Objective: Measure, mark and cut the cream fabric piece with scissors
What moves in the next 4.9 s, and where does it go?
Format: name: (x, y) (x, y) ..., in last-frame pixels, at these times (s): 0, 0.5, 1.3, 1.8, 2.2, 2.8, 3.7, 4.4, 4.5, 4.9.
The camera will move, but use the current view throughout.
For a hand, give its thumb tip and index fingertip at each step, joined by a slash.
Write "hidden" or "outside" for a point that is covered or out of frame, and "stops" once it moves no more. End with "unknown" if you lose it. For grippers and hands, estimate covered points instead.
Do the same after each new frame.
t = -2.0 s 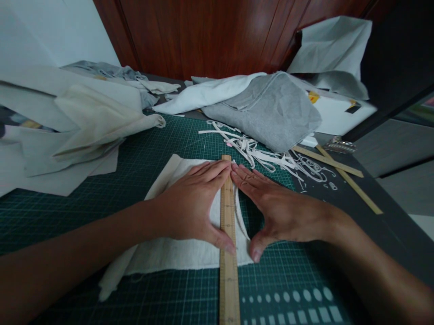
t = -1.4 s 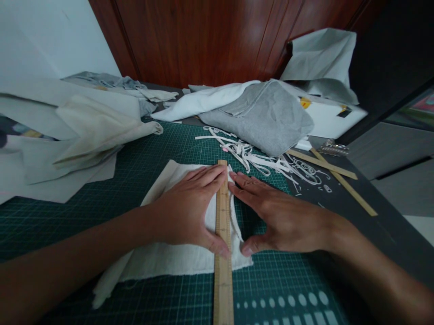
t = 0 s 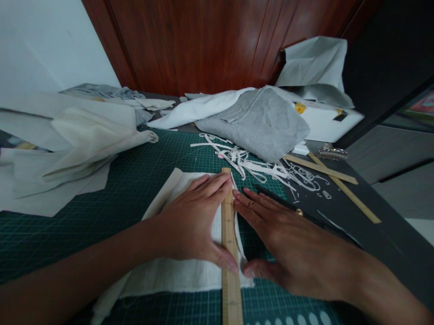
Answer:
right hand: (246, 270)/(232, 202) (250, 270)/(233, 203) (250, 265)/(233, 201) (249, 266)/(234, 200) (236, 269)/(232, 201) (241, 248)/(232, 209) stops

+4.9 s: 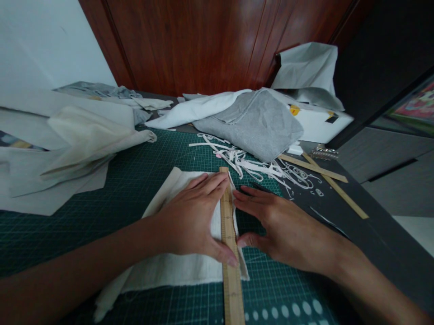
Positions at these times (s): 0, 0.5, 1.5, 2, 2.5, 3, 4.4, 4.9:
wooden ruler: (230, 242) (227, 241) (231, 267) (230, 252) stops
pink tailor's chalk: (218, 156) (217, 155) (201, 182) (228, 174) (230, 175) (230, 176) (229, 179) (229, 183)
left hand: (236, 259)/(230, 181) (236, 263)/(229, 182) (235, 268)/(234, 198) (240, 269)/(233, 181) (238, 272)/(233, 182) (239, 271)/(231, 181) (239, 272)/(229, 179) (239, 263)/(227, 180)
right hand: (240, 242)/(230, 206) (218, 159)/(221, 160) (207, 166)/(205, 167) (226, 172)/(232, 173) (231, 172)/(232, 171) (229, 176)/(231, 173) (228, 183)/(232, 181) (231, 186)/(232, 184)

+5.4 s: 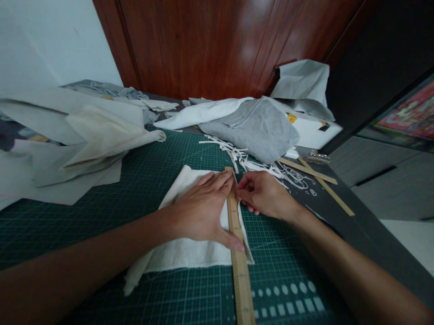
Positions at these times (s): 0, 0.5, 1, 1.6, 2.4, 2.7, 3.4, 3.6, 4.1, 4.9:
pink tailor's chalk: (237, 192) (239, 203) (241, 221) (244, 240) (248, 258) (247, 250) (245, 226) (250, 226) (264, 209) hidden
right hand: (239, 195)/(238, 194) (241, 206)/(241, 206) (243, 224)/(245, 223) (246, 241)/(250, 248) (249, 258)/(255, 271) (251, 272)/(255, 286) (246, 228)/(248, 230) (252, 225)/(254, 229) (253, 211)/(257, 210) (247, 266)/(252, 282)

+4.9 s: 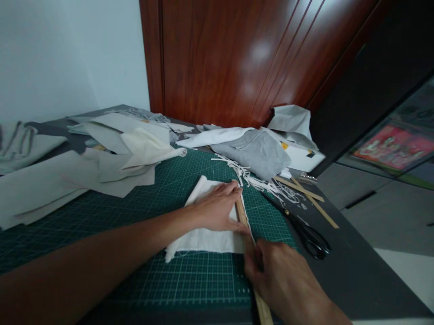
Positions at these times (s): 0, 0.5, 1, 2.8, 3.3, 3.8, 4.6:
wooden ruler: (248, 237) (282, 229) (249, 194) hidden (261, 201) (244, 193) (242, 199)
cream fabric piece with curled edge: (210, 229) (211, 227) (227, 250) (219, 239) (230, 234) (223, 218) (222, 232)
left hand: (252, 235)/(243, 191) (235, 230)/(238, 200) (262, 255)/(261, 233) (195, 212)/(202, 212) (246, 246)/(258, 224) unknown
right hand: (253, 254)/(256, 269) (272, 230)/(278, 247) (245, 183)/(251, 202) unknown

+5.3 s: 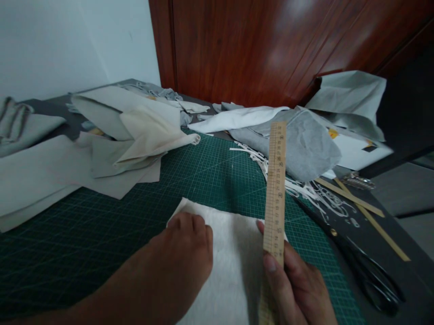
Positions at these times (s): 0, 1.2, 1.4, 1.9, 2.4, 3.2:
wooden ruler: (274, 226) (300, 231) (303, 224) (331, 223) (290, 206) (259, 209)
cream fabric piece with curled edge: (227, 271) (255, 267) (262, 261) (261, 255) (255, 255) (223, 260)
left hand: (189, 241)/(196, 240) (281, 266)/(284, 243) (292, 287)/(291, 238) (326, 314)/(330, 272) (308, 298)/(308, 275) (194, 265)/(223, 234)
right hand: (267, 254)/(251, 235) (293, 243)/(280, 249) (297, 233)/(286, 241) (323, 200)/(329, 216) (282, 191)/(287, 214) (254, 229)/(242, 225)

